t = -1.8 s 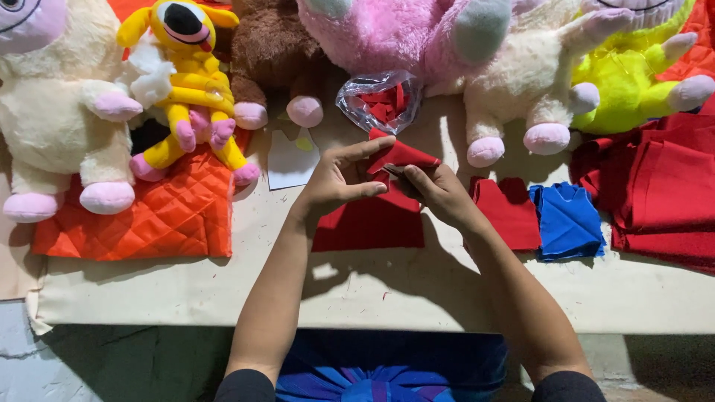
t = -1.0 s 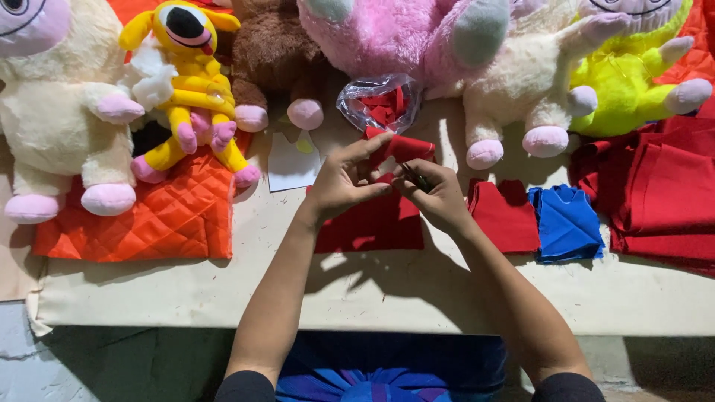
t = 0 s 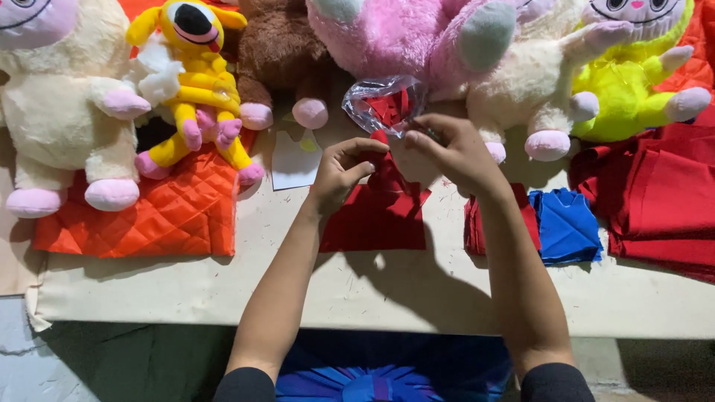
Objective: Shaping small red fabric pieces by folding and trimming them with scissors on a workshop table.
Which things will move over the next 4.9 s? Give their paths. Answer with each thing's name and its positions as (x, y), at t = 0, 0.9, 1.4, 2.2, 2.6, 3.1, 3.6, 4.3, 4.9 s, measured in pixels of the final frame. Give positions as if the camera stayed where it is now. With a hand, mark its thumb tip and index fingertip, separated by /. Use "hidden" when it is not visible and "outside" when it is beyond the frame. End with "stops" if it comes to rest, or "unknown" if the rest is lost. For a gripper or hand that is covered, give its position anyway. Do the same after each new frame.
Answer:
small red fabric piece with chalk outline: (387, 171) (399, 166) (394, 179) (389, 159) (404, 150) (378, 141) (382, 147) stops
small dark thread-snip scissors: (430, 134) (441, 154) (448, 142) (446, 151) (466, 152) (425, 161) (409, 174) stops
left hand: (377, 165)/(385, 145) (376, 159)/(386, 152) (389, 163)/(393, 162) (358, 145)/(373, 119) (403, 167)/(383, 108) (385, 152)/(374, 126) (395, 160)/(378, 135) (397, 165)/(377, 139) (390, 161)/(366, 129)
right hand: (407, 139)/(399, 130) (424, 167)/(427, 167) (439, 143)/(425, 148) (421, 167)/(420, 159) (433, 149)/(433, 148) (439, 148)/(407, 163) (415, 163)/(402, 185) (412, 165)/(406, 190) (419, 161)/(403, 181)

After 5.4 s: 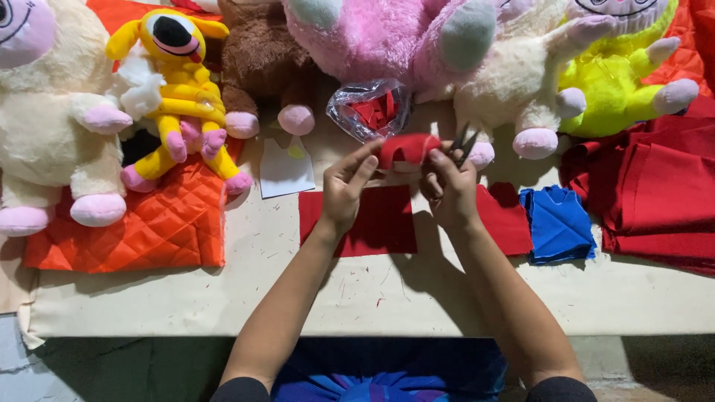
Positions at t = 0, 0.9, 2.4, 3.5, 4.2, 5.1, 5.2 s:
small red fabric piece with chalk outline: (404, 151) (374, 155) (354, 152) (368, 158) (371, 157) (371, 149) (372, 150)
small dark thread-snip scissors: (460, 150) (438, 157) (389, 178) (398, 179) (399, 181) (404, 177) (404, 177)
left hand: (377, 156)/(381, 138) (373, 160)/(330, 123) (370, 160)/(341, 133) (390, 174)/(358, 137) (391, 175)/(356, 133) (393, 176)/(350, 131) (396, 178)/(351, 131)
right hand: (436, 150)/(436, 150) (414, 161)/(412, 158) (399, 166)/(383, 197) (405, 164)/(395, 199) (406, 165)/(398, 201) (406, 154)/(399, 201) (410, 160)/(401, 201)

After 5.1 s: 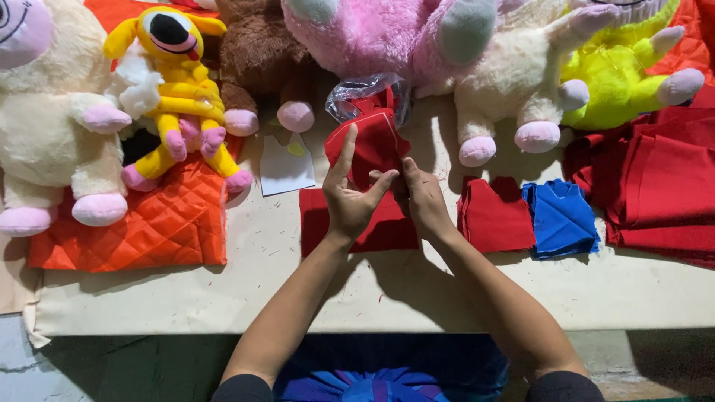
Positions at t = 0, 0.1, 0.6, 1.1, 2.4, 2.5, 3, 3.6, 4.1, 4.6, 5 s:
small red fabric piece with chalk outline: (370, 145) (372, 146) (358, 141) (399, 157) (382, 175) (379, 175) (378, 164) (387, 199) (389, 204) stops
small dark thread-snip scissors: (403, 173) (404, 173) (429, 147) (457, 147) (420, 148) (420, 152) (419, 151) (416, 172) (406, 180) (403, 179) (400, 179)
left hand: (393, 172)/(349, 127) (396, 174)/(350, 127) (382, 162)/(331, 117) (389, 162)/(344, 122) (377, 172)/(385, 161) (382, 178)/(388, 164) (374, 161)/(385, 148) (390, 192)/(395, 160) (396, 202)/(403, 168) (394, 201)/(401, 162) (394, 200)/(399, 159)
right hand: (406, 149)/(399, 197) (409, 156)/(401, 197) (429, 143)/(402, 156) (422, 158)/(422, 145) (421, 157)/(413, 147) (417, 159)/(411, 147) (433, 144)/(414, 154) (414, 162)/(417, 182) (404, 180)/(403, 187) (402, 178)/(398, 189) (399, 177)/(398, 193)

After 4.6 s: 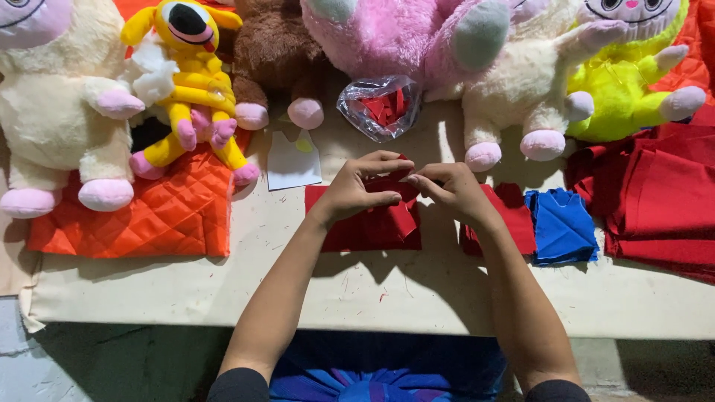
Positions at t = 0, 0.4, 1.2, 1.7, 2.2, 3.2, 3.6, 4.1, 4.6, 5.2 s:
small red fabric piece with chalk outline: (397, 203) (398, 204) (402, 206) (400, 204) (406, 193) (370, 174) (372, 176) (372, 175) (368, 173) (402, 169)
small dark thread-snip scissors: (411, 179) (408, 178) (406, 178) (415, 181) (429, 159) (410, 170) (408, 171) (401, 168) (407, 171) (449, 152)
left hand: (402, 200)/(410, 162) (402, 199)/(409, 159) (407, 204)/(414, 161) (404, 199)/(410, 154) (417, 204)/(416, 145) (379, 162)/(377, 133) (388, 170)/(384, 133) (389, 175)/(387, 134) (382, 172)/(379, 133) (375, 150)/(357, 120)
right hand: (411, 178)/(406, 189) (408, 177)/(406, 193) (406, 179)/(410, 199) (423, 174)/(427, 199) (404, 171)/(416, 173) (423, 163)/(423, 195) (417, 160)/(413, 191) (411, 163)/(412, 191) (416, 162)/(416, 190) (428, 162)/(436, 165)

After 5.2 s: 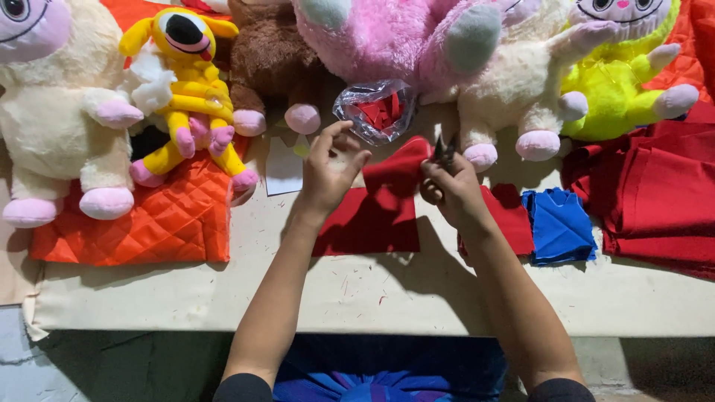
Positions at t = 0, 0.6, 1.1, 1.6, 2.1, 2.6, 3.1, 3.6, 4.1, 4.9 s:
small red fabric piece with chalk outline: (398, 172) (385, 167) (383, 168) (374, 163) (358, 154) (369, 161) (376, 162) (383, 162) (384, 162) (394, 165)
small dark thread-snip scissors: (444, 154) (425, 162) (428, 160) (423, 156) (401, 176) (406, 170) (412, 168) (415, 168) (416, 168) (425, 164)
left hand: (371, 154)/(352, 124) (382, 164)/(358, 109) (377, 177)/(402, 156) (381, 166)/(387, 151) (381, 161)/(366, 133) (397, 172)/(375, 136) (405, 178)/(380, 138) (409, 183)/(382, 138) (408, 183)/(380, 137) (420, 193)/(394, 143)
right hand: (423, 164)/(431, 167) (409, 165)/(417, 176) (409, 168)/(410, 170) (412, 158)/(404, 161) (412, 163)/(400, 186) (413, 162)/(404, 181) (419, 161)/(408, 181) (421, 160)/(405, 177) (424, 162)/(412, 179) (431, 156)/(416, 180)

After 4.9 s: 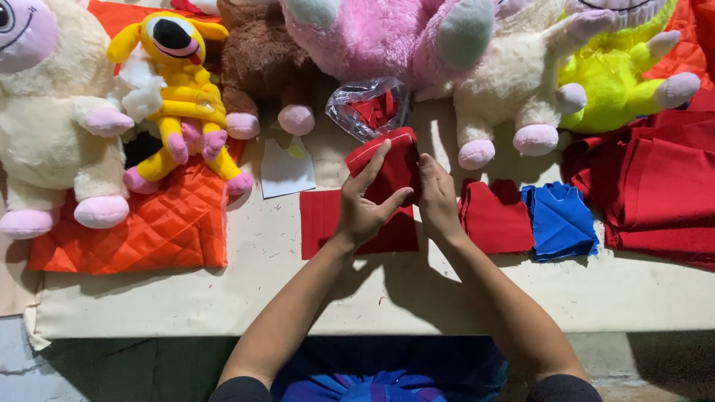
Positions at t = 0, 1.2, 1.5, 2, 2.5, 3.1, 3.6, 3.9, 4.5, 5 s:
small red fabric piece with chalk outline: (389, 165) (398, 170) (399, 171) (397, 171) (399, 172) (371, 162) (382, 196) (372, 191) (371, 194) (383, 182)
small dark thread-snip scissors: (421, 163) (428, 159) (428, 157) (427, 159) (429, 158) (411, 165) (409, 161) (435, 150) (402, 180) (433, 171)
left hand: (416, 193)/(388, 143) (419, 199)/(399, 146) (418, 199)/(400, 145) (421, 196)/(399, 144) (420, 201)/(400, 147) (377, 166)/(365, 131) (388, 205)/(393, 158) (379, 197)/(378, 146) (381, 196)/(385, 175) (371, 164)/(370, 162)
right hand: (427, 154)/(412, 179) (433, 152)/(411, 171) (437, 152)/(415, 169) (435, 158)/(415, 173) (434, 153)/(417, 174) (425, 142)/(410, 176) (405, 165)/(407, 185) (416, 162)/(418, 160) (378, 190)/(387, 192) (404, 175)/(412, 175)

